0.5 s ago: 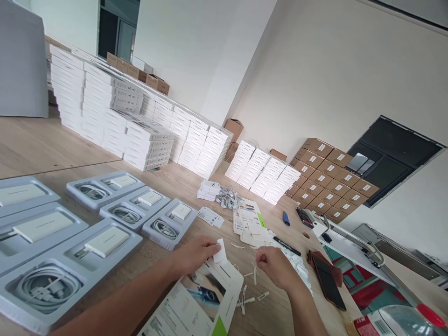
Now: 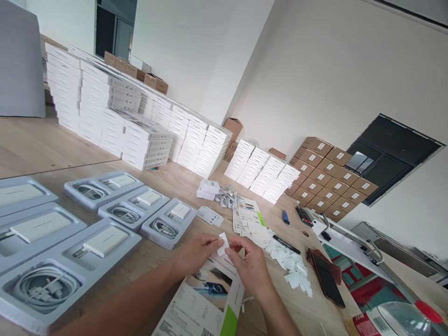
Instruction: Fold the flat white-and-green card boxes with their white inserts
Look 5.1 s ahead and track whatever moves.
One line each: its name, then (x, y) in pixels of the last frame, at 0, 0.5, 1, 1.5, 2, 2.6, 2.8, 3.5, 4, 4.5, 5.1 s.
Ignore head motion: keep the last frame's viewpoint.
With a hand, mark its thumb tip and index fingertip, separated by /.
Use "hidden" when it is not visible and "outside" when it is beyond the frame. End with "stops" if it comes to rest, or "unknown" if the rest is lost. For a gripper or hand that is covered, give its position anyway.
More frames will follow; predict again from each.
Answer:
white-and-green card box: (204, 297) (205, 290) (204, 287) (211, 284) (215, 288) (219, 289) (220, 288) (223, 287) (212, 266) (214, 272) (226, 247)
left hand: (225, 239)/(217, 256) (217, 248)/(222, 238) (217, 243)/(222, 237) (223, 251)/(225, 247) (228, 251)/(228, 251) (229, 253)/(230, 251) (231, 250)/(231, 252) (229, 245)/(232, 226) (205, 219)/(237, 234) unknown
right hand: (230, 248)/(228, 243) (240, 246)/(236, 249) (236, 252)/(229, 257) (236, 249)/(233, 233) (240, 249)/(236, 241) (237, 252)/(240, 241) (239, 251)/(241, 240) (248, 238)/(243, 236) (257, 230)/(256, 225) (247, 238)/(251, 249) (243, 240)/(232, 233)

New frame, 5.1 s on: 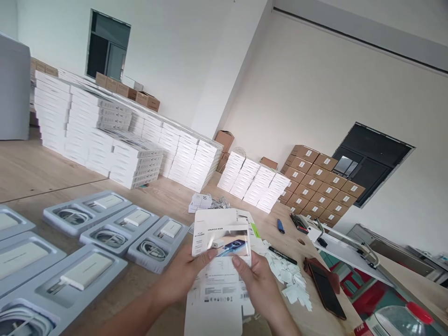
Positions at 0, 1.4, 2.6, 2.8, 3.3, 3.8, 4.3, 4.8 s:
white-and-green card box: (218, 266) (217, 296) (210, 304) (206, 304) (209, 303) (213, 304) (212, 302) (213, 292)
left hand: (217, 249)/(224, 241) (216, 256)/(225, 244) (219, 265)/(226, 262) (218, 263)/(224, 262) (219, 268)/(228, 256) (219, 266)/(224, 242) (216, 261)/(222, 250) (209, 247)/(212, 237)
right hand: (234, 257)/(224, 250) (244, 250)/(240, 244) (238, 257)/(238, 261) (238, 261)/(236, 271) (241, 254)/(237, 254) (236, 263)/(242, 274) (238, 260)/(238, 271) (247, 250)/(240, 254)

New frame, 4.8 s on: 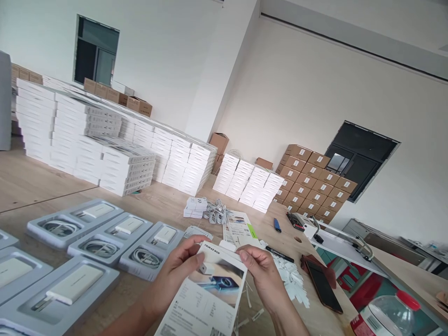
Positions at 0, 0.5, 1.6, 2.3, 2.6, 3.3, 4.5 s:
white-and-green card box: (209, 297) (210, 300) (217, 319) (197, 307) (205, 244) (207, 240) (202, 217)
small white printed card: (198, 232) (198, 232) (195, 238) (193, 239) (232, 222) (221, 246) hidden
white tray with charger and cable: (152, 249) (152, 249) (152, 249) (152, 249) (152, 249) (152, 249) (212, 251)
left hand: (203, 252)/(206, 241) (208, 258)/(213, 246) (220, 327)/(230, 311) (209, 272)/(213, 271) (182, 232)/(185, 235) (185, 235)/(188, 233) (182, 236)/(185, 225)
right hand: (242, 252)/(235, 257) (233, 263)/(229, 260) (204, 253)/(199, 243) (196, 241)/(195, 244) (242, 226)/(242, 228) (241, 251)/(224, 235) (227, 240)/(231, 225)

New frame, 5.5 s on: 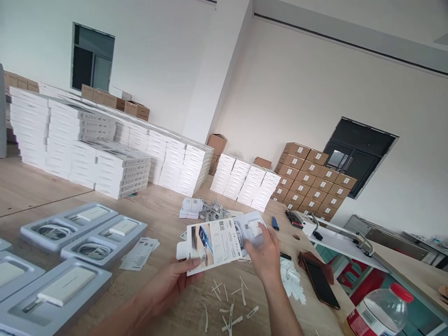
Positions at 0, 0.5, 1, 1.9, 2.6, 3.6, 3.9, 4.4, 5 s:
white-and-green card box: (214, 245) (210, 241) (210, 234) (201, 277) (189, 298) (193, 301) (192, 301) (187, 295) (187, 296)
white tray with charger and cable: (249, 231) (240, 230) hidden hidden hidden hidden hidden hidden hidden
left hand: (204, 259)/(202, 242) (202, 256)/(202, 239) (202, 254)/(202, 235) (199, 250)/(199, 229) (201, 261)/(209, 247) (204, 268)/(210, 245) (203, 267)/(210, 249) (195, 252)/(199, 242) (194, 250)/(198, 239)
right hand: (249, 239)/(258, 224) (246, 231)/(251, 219) (243, 233)/(252, 219) (230, 242)/(227, 236) (223, 251)/(222, 249) (217, 263)/(220, 265) (217, 262)/(218, 265) (221, 260)/(214, 248) (226, 255)/(216, 248)

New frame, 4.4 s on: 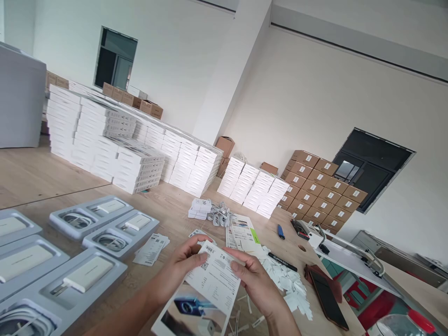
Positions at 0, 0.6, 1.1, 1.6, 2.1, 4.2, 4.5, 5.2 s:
white-and-green card box: (203, 294) (204, 294) (223, 264) (235, 244) (208, 215) (126, 139) stops
white-and-green card box: (242, 233) (242, 233) (242, 233) (242, 233) (242, 233) (242, 233) (237, 229) (180, 235)
left hand: (209, 252)/(211, 242) (208, 250)/(210, 240) (212, 258)/(217, 239) (215, 283)/(215, 233) (197, 242)/(194, 209) (197, 248)/(197, 247) (200, 256)/(203, 253) (187, 229)/(202, 231)
right hand: (232, 263)/(224, 249) (239, 258)/(227, 250) (248, 246)/(245, 232) (257, 240)/(259, 230) (215, 264)/(218, 247) (221, 266)/(214, 257) (237, 238)/(243, 228) (211, 267)/(202, 257)

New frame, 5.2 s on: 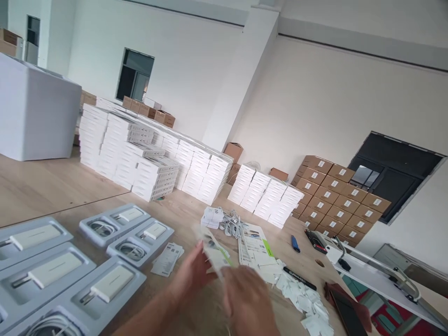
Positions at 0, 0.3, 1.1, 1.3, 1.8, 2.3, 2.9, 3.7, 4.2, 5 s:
white-and-green card box: (216, 257) (215, 306) (213, 331) (214, 333) (214, 333) outside outside outside (210, 335) outside
left hand: (205, 239)/(218, 241) (216, 280)/(226, 275) (221, 308)/(231, 295) (220, 309)/(235, 292) (221, 310)/(237, 292) (219, 313)/(232, 302) (219, 317)/(231, 308) (218, 317)/(232, 310) (226, 293)/(231, 288) (220, 296)/(229, 281)
right hand: (230, 282)/(220, 270) (233, 286)/(231, 263) (247, 291)/(246, 294) (248, 294)/(244, 303) (248, 297)/(242, 299) (245, 307)/(239, 300) (244, 314)/(236, 302) (249, 312)/(239, 301) (270, 297)/(265, 299) (291, 291)/(287, 283)

